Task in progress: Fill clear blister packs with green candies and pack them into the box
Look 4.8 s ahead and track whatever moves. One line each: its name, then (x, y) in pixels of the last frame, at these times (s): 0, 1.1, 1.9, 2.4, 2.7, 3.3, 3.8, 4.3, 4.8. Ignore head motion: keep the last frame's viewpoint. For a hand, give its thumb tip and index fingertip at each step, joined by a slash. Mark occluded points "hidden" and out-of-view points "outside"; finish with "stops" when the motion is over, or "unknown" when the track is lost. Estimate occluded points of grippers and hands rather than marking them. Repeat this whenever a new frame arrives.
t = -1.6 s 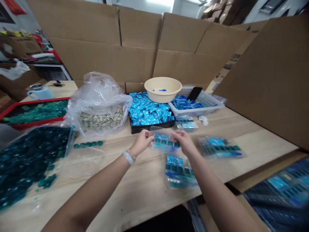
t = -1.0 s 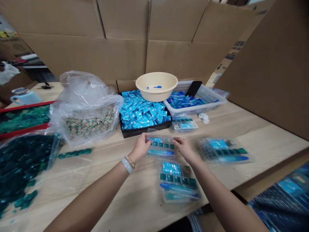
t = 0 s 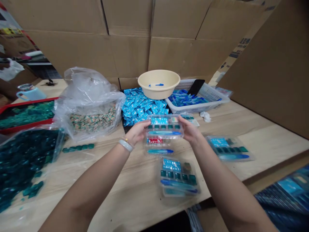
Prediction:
clear blister pack with blue sachet and green candies: (164, 126) (172, 143) (182, 167) (181, 179) (179, 178) stops
left hand: (152, 123)/(152, 122) (160, 142)/(163, 140) (167, 162)/(168, 156) (169, 176)/(161, 160) (163, 150)/(166, 146) (160, 146)/(162, 143) (163, 133)/(166, 134) (163, 130)/(164, 132) (166, 130)/(166, 131)
right hand: (178, 116)/(172, 119) (187, 137)/(187, 139) (205, 150)/(207, 151) (205, 165)/(205, 165) (174, 140)/(172, 142) (170, 138)/(168, 140) (165, 129)/(164, 129) (167, 129)/(169, 126) (166, 130)/(168, 130)

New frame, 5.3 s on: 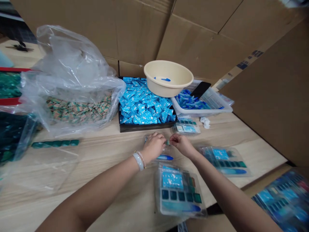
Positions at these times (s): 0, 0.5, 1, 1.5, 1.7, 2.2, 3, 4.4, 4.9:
clear blister pack with red sachet: (162, 151) (162, 151) (162, 151) (162, 151) (162, 151) (162, 151) (162, 151) (162, 146) (161, 143)
clear blister tray with a row of green candies: (50, 155) (50, 155) (50, 155) (50, 155) (50, 155) (50, 155) (96, 157) (161, 146) hidden
left hand: (166, 145)/(167, 143) (165, 147)/(166, 144) (166, 147)/(167, 144) (167, 148)/(168, 144) (163, 144)/(166, 138) outside/(11, 123) (65, 164)/(73, 158) (160, 139)/(155, 132) (151, 137)/(156, 138)
right hand: (171, 142)/(170, 143) (173, 142)/(170, 143) (172, 142)/(170, 144) (172, 142)/(170, 145) (171, 138)/(171, 141) (65, 130)/(64, 119) (105, 174)/(104, 176) (171, 142)/(169, 145) (176, 138)/(171, 141)

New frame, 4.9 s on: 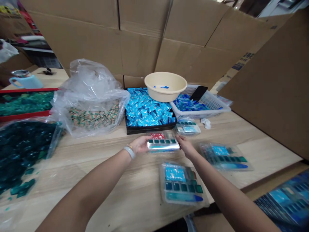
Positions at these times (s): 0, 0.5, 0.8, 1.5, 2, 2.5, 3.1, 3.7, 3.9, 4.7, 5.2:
clear blister pack with red sachet: (163, 142) (162, 137) (163, 138) (162, 141) (156, 135) (149, 143) (119, 154) stops
left hand: (154, 137)/(158, 138) (151, 134)/(155, 134) (151, 136)/(154, 134) (151, 141)/(156, 138) (144, 139)/(149, 135) unknown
right hand: (176, 137)/(173, 140) (170, 147)/(170, 144) (182, 131)/(175, 134) (178, 134)/(176, 129) (165, 126)/(165, 120) (164, 132)/(163, 130) (182, 140)/(182, 137) (172, 134)/(174, 135) (172, 137)/(174, 137) (171, 137)/(169, 137) (170, 139)/(168, 138)

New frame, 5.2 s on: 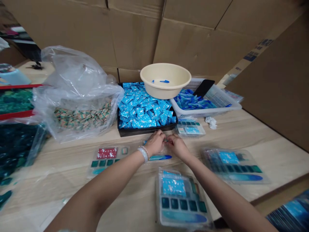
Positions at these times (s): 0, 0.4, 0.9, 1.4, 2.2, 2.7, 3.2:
left hand: (165, 142)/(166, 141) (165, 142)/(165, 144) (167, 152)/(164, 148) (165, 152)/(163, 149) (165, 151)/(163, 148) stops
right hand: (168, 142)/(166, 141) (169, 141)/(167, 143) (167, 140)/(166, 142) (167, 142)/(165, 142) (168, 142)/(167, 142) (170, 149)/(169, 149) (170, 147)/(168, 147)

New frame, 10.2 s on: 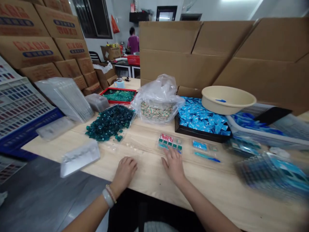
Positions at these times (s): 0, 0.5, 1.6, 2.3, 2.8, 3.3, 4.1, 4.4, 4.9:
clear blister pack with red sachet: (170, 144) (174, 144) outside outside outside outside hidden hidden hidden
handful of green candies: hidden hidden hidden hidden hidden hidden (118, 138) (119, 138) (125, 133)
left hand: (135, 170)/(139, 168) (172, 139)/(171, 141) (262, 134)/(249, 138) (244, 140)/(236, 140) (268, 146)/(247, 147) (198, 155)/(193, 155) (117, 141)/(120, 137) (117, 140)/(120, 136) (121, 135)/(124, 136)
right hand: (164, 159)/(164, 150) (185, 145)/(184, 146) outside outside outside (264, 143)/(250, 145) (121, 136)/(119, 138) (122, 139)/(121, 139) (127, 132)/(127, 133)

